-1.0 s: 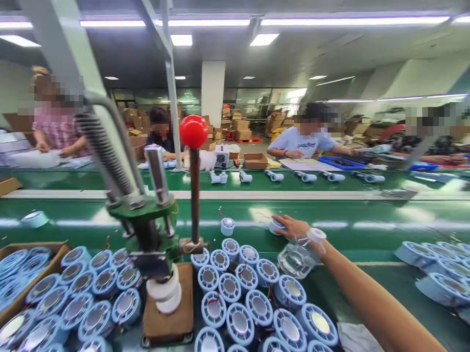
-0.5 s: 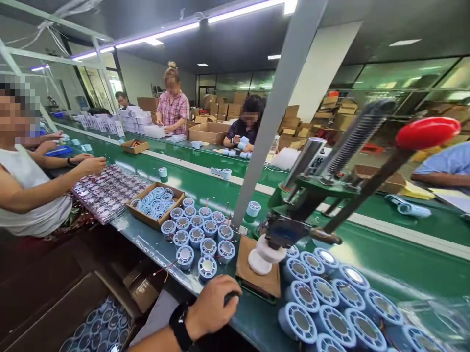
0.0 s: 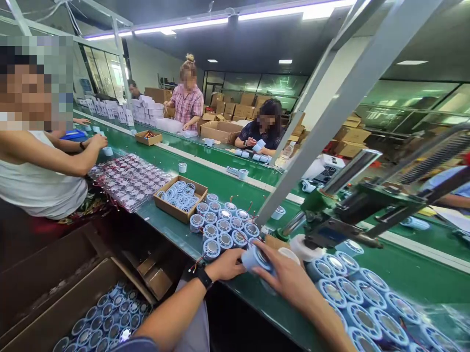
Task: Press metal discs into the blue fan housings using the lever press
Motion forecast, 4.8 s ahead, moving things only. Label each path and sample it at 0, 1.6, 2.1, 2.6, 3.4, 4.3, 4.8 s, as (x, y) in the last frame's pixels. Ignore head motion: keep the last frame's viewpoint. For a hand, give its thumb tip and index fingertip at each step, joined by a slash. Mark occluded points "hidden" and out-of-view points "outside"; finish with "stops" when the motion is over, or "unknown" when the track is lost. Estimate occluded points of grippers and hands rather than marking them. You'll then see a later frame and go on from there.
blue fan housing: (255, 257) (376, 247) hidden hidden hidden hidden hidden
blue fan housing: (251, 232) (251, 232) (251, 232) (251, 232) (251, 232) (256, 255) (288, 306)
blue slotted ring cover: hidden hidden hidden hidden (185, 204) (238, 270) (238, 272)
right hand: (257, 270)/(254, 246) (362, 228)/(369, 226) unknown

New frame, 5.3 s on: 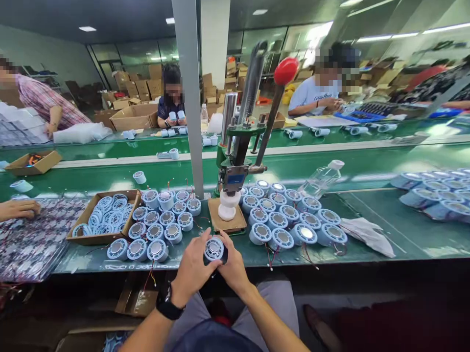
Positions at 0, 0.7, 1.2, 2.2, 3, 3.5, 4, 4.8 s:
press lever with red knob: (286, 71) (286, 71) (280, 75) (328, 93) (284, 74) stops
blue fan housing: (214, 251) (213, 251) (224, 209) (228, 212) (235, 225) (287, 230) (362, 238) (362, 238)
blue slotted ring cover: (214, 248) (211, 250) (224, 205) (228, 207) (235, 221) (285, 227) (364, 235) (364, 235)
blue fan housing: (157, 251) (157, 251) (157, 251) (157, 251) (205, 230) (205, 233) (205, 233) (242, 254)
blue slotted ring cover: hidden hidden hidden hidden hidden hidden (112, 218) (208, 248)
left hand: (213, 260)/(209, 231) (218, 250)/(212, 232) (230, 212)/(224, 197) (227, 231)/(219, 207) (215, 248)/(214, 227) (117, 218)/(121, 212) (122, 205)/(116, 213) (203, 256)/(206, 236)
right hand: (216, 257)/(218, 234) (238, 238)/(228, 213) (295, 46)/(264, 73) (322, 96)/(296, 97) (236, 225)/(246, 210) unknown

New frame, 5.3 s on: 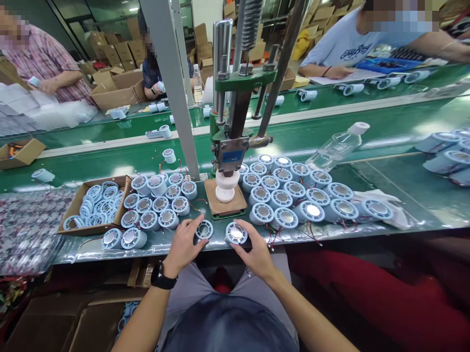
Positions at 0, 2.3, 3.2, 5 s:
press lever with red knob: (297, 15) hidden outside outside
blue fan housing: (236, 234) (227, 187) (227, 187) hidden
blue slotted ring cover: (204, 230) (223, 184) (228, 184) hidden
left hand: (204, 238)/(203, 215) (233, 199)/(211, 176) unknown

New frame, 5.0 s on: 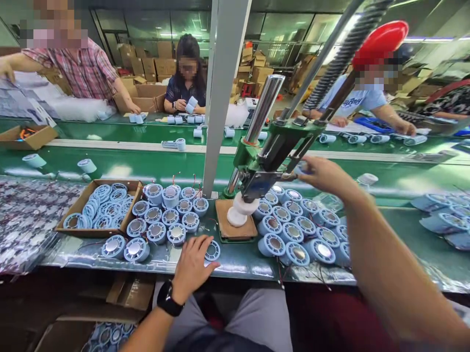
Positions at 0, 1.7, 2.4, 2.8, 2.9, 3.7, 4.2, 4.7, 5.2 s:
press lever with red knob: (380, 45) (380, 45) (433, 72) outside (459, 66) (378, 40) stops
blue fan housing: hidden (220, 245) (240, 213) (240, 213) (240, 213) (254, 220) hidden hidden hidden
blue slotted ring cover: (211, 250) (221, 242) (241, 207) (241, 207) (241, 207) (256, 216) hidden hidden hidden
blue fan housing: hidden hidden hidden hidden hidden (208, 238) (208, 238) (208, 238) (226, 255)
blue slotted ring cover: hidden hidden hidden hidden hidden hidden hidden (84, 208) (69, 202)
left hand: (215, 261)/(213, 237) (225, 251)/(220, 231) (222, 212)/(217, 190) (178, 200)/(180, 190) (180, 202)/(182, 191) (175, 224)/(194, 219) (76, 200)/(86, 194) (88, 210)/(90, 203) (79, 198)/(74, 191)

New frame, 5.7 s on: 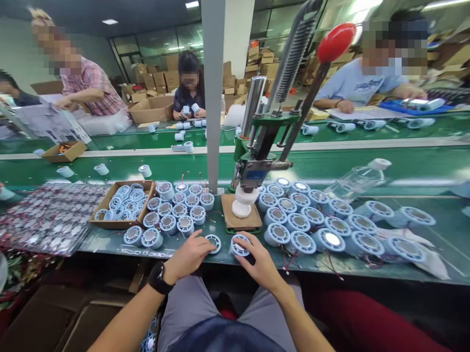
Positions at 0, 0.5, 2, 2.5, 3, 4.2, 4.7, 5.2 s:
blue fan housing: (239, 245) (246, 251) (240, 203) (240, 205) (241, 208) (341, 253) (405, 184) (379, 210)
blue slotted ring cover: (212, 243) (220, 238) (240, 199) (241, 201) (242, 202) (345, 249) (408, 180) (382, 207)
blue slotted ring cover: hidden hidden hidden hidden hidden (139, 195) (166, 209) (210, 249)
left hand: (202, 250)/(215, 253) (223, 246)/(220, 226) (245, 213)/(237, 193) unknown

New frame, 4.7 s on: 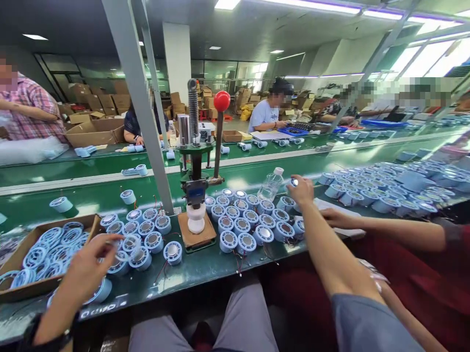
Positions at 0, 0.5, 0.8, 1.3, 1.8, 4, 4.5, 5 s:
press lever with red knob: (222, 101) (222, 101) (222, 101) (222, 101) (222, 101) hidden (234, 107) (219, 102)
blue fan housing: (294, 185) (287, 205) stops
blue slotted ring cover: (294, 182) (287, 202) stops
blue fan housing: (173, 252) (173, 252) (173, 252) (189, 260) (187, 267) (196, 221) stops
blue slotted ring cover: (110, 246) (169, 278) (169, 280) (171, 284) (186, 262) (195, 216) stops
blue fan housing: hidden hidden hidden hidden hidden (154, 196) (151, 191) (149, 187)
left hand: (120, 243)/(124, 240) (158, 280)/(168, 272) (171, 286)/(168, 272) (166, 298)/(170, 278) (180, 276)/(190, 256) (205, 231)/(188, 206) (150, 179)/(155, 174) (157, 187)/(154, 190)
right hand: (290, 184)/(291, 179) (281, 175)/(285, 185) (194, 257)/(187, 242) (186, 268)/(179, 264) (189, 276)/(189, 248) unknown

